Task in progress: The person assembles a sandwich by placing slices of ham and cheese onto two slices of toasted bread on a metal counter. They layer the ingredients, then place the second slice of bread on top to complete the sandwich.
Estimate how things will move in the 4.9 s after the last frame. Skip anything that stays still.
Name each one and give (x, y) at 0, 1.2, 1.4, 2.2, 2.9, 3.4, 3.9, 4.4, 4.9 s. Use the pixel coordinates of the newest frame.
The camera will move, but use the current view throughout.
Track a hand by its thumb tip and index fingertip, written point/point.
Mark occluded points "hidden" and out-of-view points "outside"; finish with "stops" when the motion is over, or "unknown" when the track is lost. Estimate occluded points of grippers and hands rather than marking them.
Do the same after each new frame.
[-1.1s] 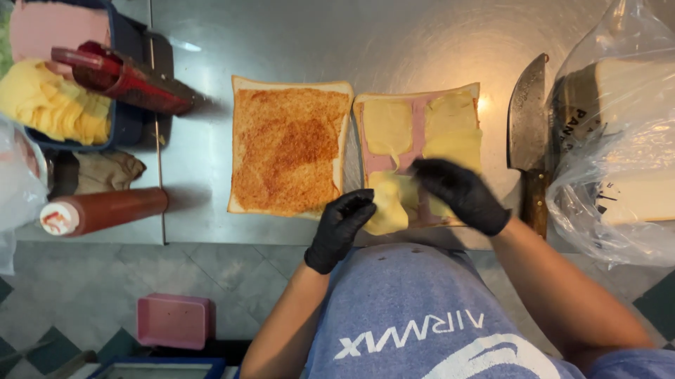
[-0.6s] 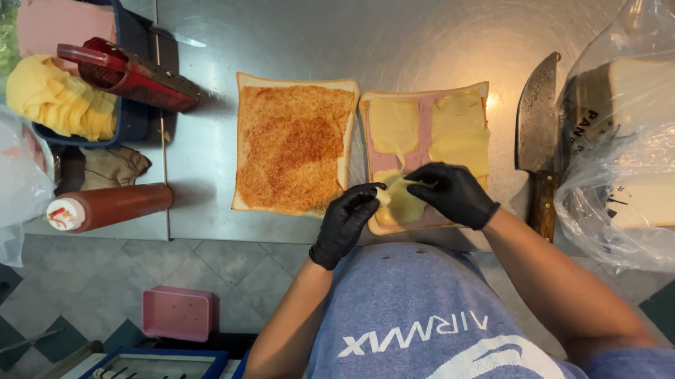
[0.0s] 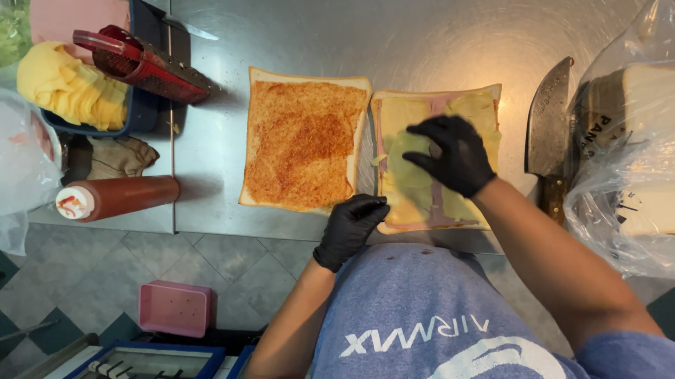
bread slice spread with red sauce on one side: (305, 142) (305, 142) (305, 142) (305, 157) (416, 165) (436, 161) (439, 165) (395, 162) (252, 160)
bread slice topped with ham and cheese: (438, 158) (438, 158) (438, 158) (438, 158) (438, 158) (416, 160) (401, 161) (390, 162) (279, 165)
left hand: (388, 211)/(383, 202) (381, 167)/(379, 153) (415, 194)/(419, 159) (252, 209)/(237, 200) (416, 265)/(425, 246) (477, 227)/(497, 224) (415, 197)/(389, 159) (351, 195)/(324, 174) (252, 170)/(218, 144)
right hand: (404, 154)/(407, 126) (453, 198)/(447, 180) (454, 200)/(451, 183) (259, 87)/(258, 68) (465, 59)/(446, 66) (515, 88)/(484, 88) (500, 118)/(487, 88) (430, 195)/(450, 150) (298, 207)/(311, 155)

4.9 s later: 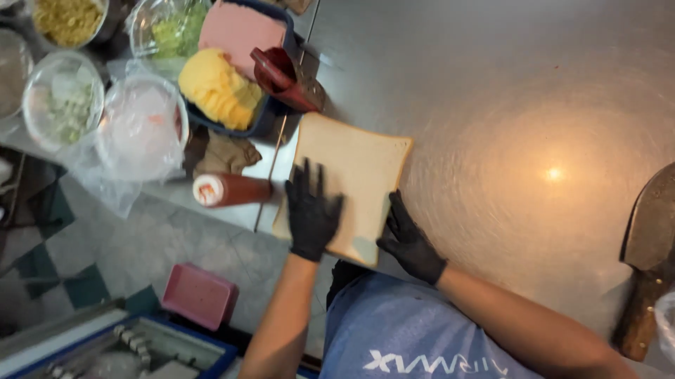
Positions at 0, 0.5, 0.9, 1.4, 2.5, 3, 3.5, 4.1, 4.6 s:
bread slice spread with red sauce on one side: (346, 187) (431, 283) stops
bread slice topped with ham and cheese: (348, 192) (333, 186) (323, 182) (310, 177) stops
left hand: (344, 196)/(322, 166) (364, 206)/(348, 161) (367, 216)/(351, 166) (384, 217)/(374, 170) outside outside outside outside outside
right hand: (376, 241)/(398, 194) (338, 206)/(352, 163) (390, 222)/(409, 182) (583, 366)/(583, 340) unknown

